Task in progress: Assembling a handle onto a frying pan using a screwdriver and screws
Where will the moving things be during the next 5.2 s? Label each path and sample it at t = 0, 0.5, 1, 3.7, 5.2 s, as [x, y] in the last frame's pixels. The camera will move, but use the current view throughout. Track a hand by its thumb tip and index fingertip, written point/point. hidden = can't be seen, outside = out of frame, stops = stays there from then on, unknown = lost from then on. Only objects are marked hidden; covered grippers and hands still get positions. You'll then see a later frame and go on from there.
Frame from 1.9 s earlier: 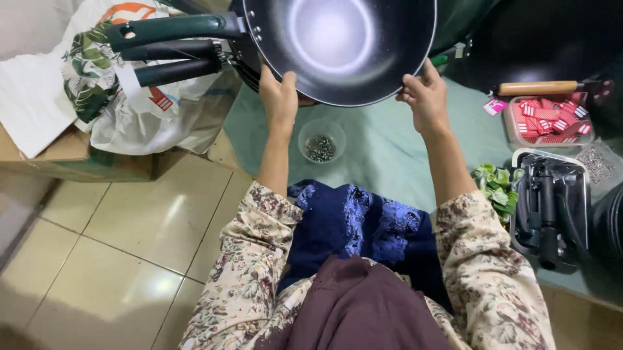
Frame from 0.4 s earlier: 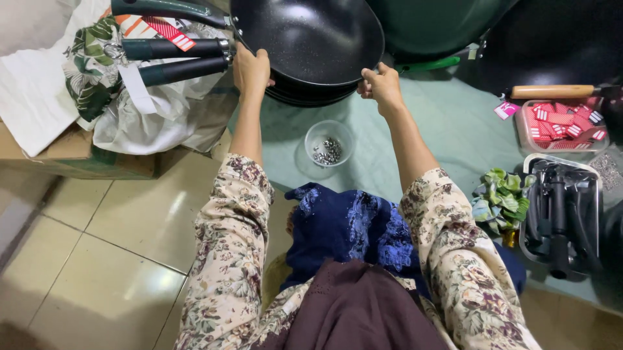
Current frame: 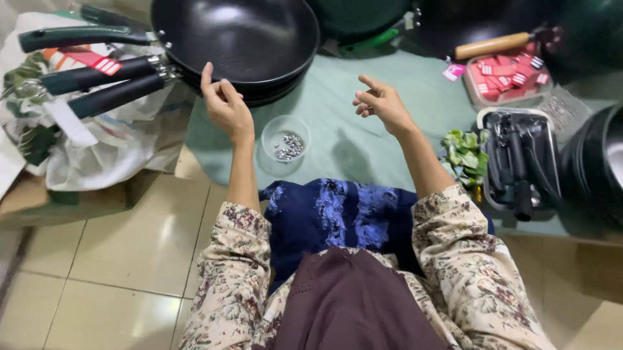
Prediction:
green pan without handle: [615, 151] [615, 151] outside [469, 118] [397, 119]
left hand: [224, 83]/[210, 66] [466, 142]/[479, 134] [612, 211]/[613, 203] [444, 154]/[441, 161] [348, 92]/[352, 97]
right hand: [358, 94]/[362, 78] [581, 185]/[584, 170] outside [554, 55]/[569, 84] [468, 133]/[461, 134]

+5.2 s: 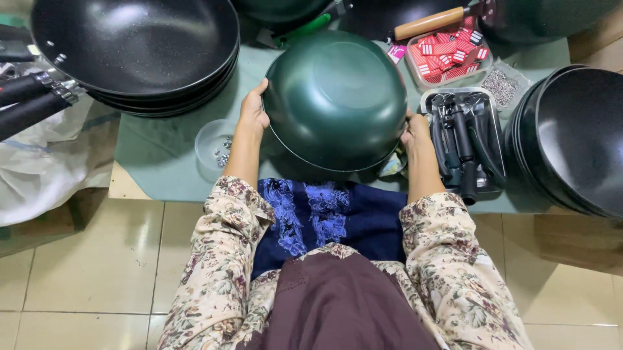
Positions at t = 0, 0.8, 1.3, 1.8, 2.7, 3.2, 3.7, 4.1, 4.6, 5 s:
green pan without handle: [335, 99] [339, 89] [335, 84] stops
green leaf-patterned cloth: [393, 163] [393, 163] [393, 163] [393, 163] [379, 152] [356, 152] [347, 148] [348, 146] [340, 151] [339, 157]
left hand: [268, 79]/[274, 84] [292, 128]/[293, 123] [296, 121]/[296, 117] [307, 124]/[310, 125] [306, 123]/[309, 123] [307, 122]/[310, 123] [309, 123]/[311, 123] [308, 123]/[312, 123] [308, 123]/[311, 124] [317, 131]/[318, 131]
right hand: [405, 105]/[400, 107] [409, 97]/[406, 96] [405, 96]/[399, 103] [411, 105]/[416, 96] [382, 154]/[384, 145] [360, 144]/[366, 134] [350, 158]/[353, 139] [352, 152]/[353, 138] [334, 151]/[344, 145] [343, 149]/[350, 145]

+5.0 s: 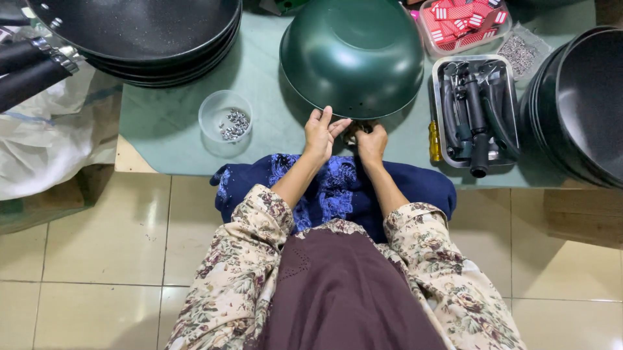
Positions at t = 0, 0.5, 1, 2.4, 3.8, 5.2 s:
green pan without handle: [352, 55] [350, 58] [351, 61] [340, 59] stops
green leaf-patterned cloth: [352, 133] [344, 136] [347, 136] [337, 134] stops
metal handle bracket: hidden hidden hidden hidden [464, 78] [358, 59]
left hand: [329, 107]/[330, 107] [326, 111]/[328, 115] [328, 113]/[329, 116] [453, 120]/[457, 107] [443, 124]/[446, 108] [351, 84]/[353, 66]
right hand: [356, 126]/[363, 121] [348, 124]/[357, 119] [350, 127]/[359, 123] [478, 93]/[480, 83] [468, 70]/[474, 63] [361, 46]/[364, 37]

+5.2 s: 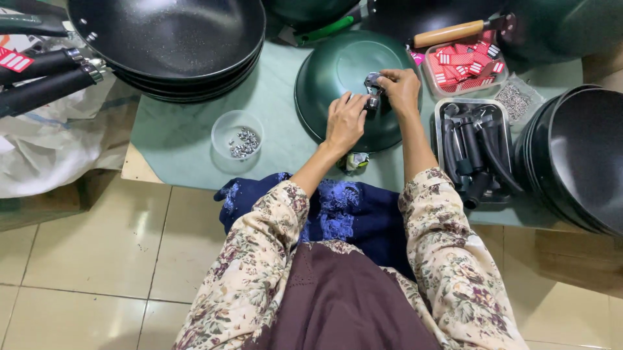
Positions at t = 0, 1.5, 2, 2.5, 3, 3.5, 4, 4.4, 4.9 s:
metal handle bracket: [373, 89] [350, 85] stops
left hand: [365, 112]/[369, 95] [240, 127]/[237, 132] [236, 127]/[241, 130] [238, 128]/[241, 134] [246, 125]/[244, 121] [238, 126]/[240, 120] [237, 132]/[241, 120] [235, 132]/[238, 120] [231, 130]/[236, 118]
right hand: [376, 78]/[380, 70] [239, 133]/[235, 131] [242, 135]/[241, 135] [247, 131]/[246, 133] [243, 129]/[240, 123] [251, 136]/[242, 123] [254, 136]/[246, 120] stops

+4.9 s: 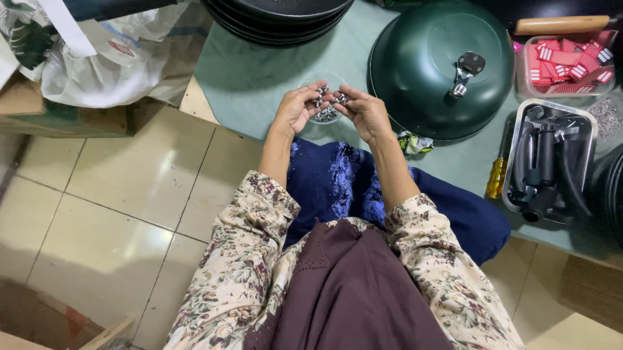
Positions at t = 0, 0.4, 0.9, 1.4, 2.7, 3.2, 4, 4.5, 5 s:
small bunch of screws: [331, 97] [330, 96] [330, 96] [330, 96] [322, 93] [328, 95] [349, 96] [354, 100] [377, 100]
left hand: [320, 94]/[325, 82] [319, 94]/[325, 81] [318, 92]/[325, 80] [319, 94]/[326, 79] [323, 100]/[325, 82] [317, 97]/[324, 80] [334, 104]/[333, 100] [330, 99]/[327, 96] [355, 85]/[354, 80]
right hand: [347, 104]/[341, 86] [342, 102]/[342, 86] [344, 101]/[341, 87] [346, 101]/[341, 87] [320, 104]/[322, 90] [330, 91]/[331, 88] [368, 78]/[350, 81] [380, 80]/[355, 80] [385, 104]/[382, 80]

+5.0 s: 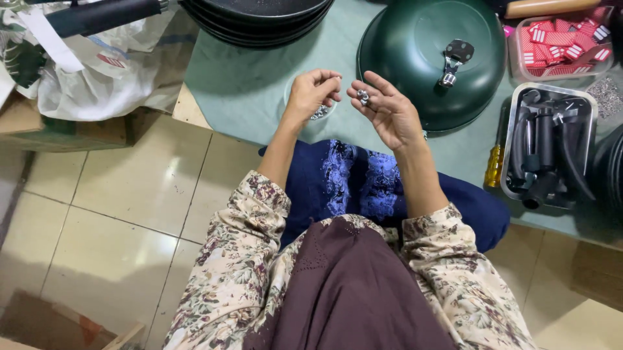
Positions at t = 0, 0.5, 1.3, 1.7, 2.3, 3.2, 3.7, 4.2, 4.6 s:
green pan without handle: [431, 62] [431, 62] [431, 62] [431, 62] [431, 62] [429, 60] [431, 57] [444, 43] [441, 47]
metal handle bracket: [455, 61] [455, 61] [455, 61] [455, 61] [455, 61] [452, 62] [465, 92] [447, 98] [437, 96]
small bunch of screws: [362, 96] [451, 117] [457, 151] [462, 150] [471, 150] stops
left hand: [341, 81]/[340, 77] [437, 114]/[441, 103] [450, 154]/[448, 149] [451, 155]/[451, 148] [394, 127]/[394, 130] [392, 120]/[386, 121] [407, 105]/[405, 98] [425, 78]/[427, 92] [423, 88]/[425, 96]
right hand: [371, 99]/[367, 75] [446, 128]/[450, 97] [451, 152]/[448, 148] [458, 150]/[452, 147] [471, 126]/[468, 118] [440, 80]/[448, 68] [461, 113]/[470, 100] [436, 121]/[442, 108] [435, 117]/[439, 103]

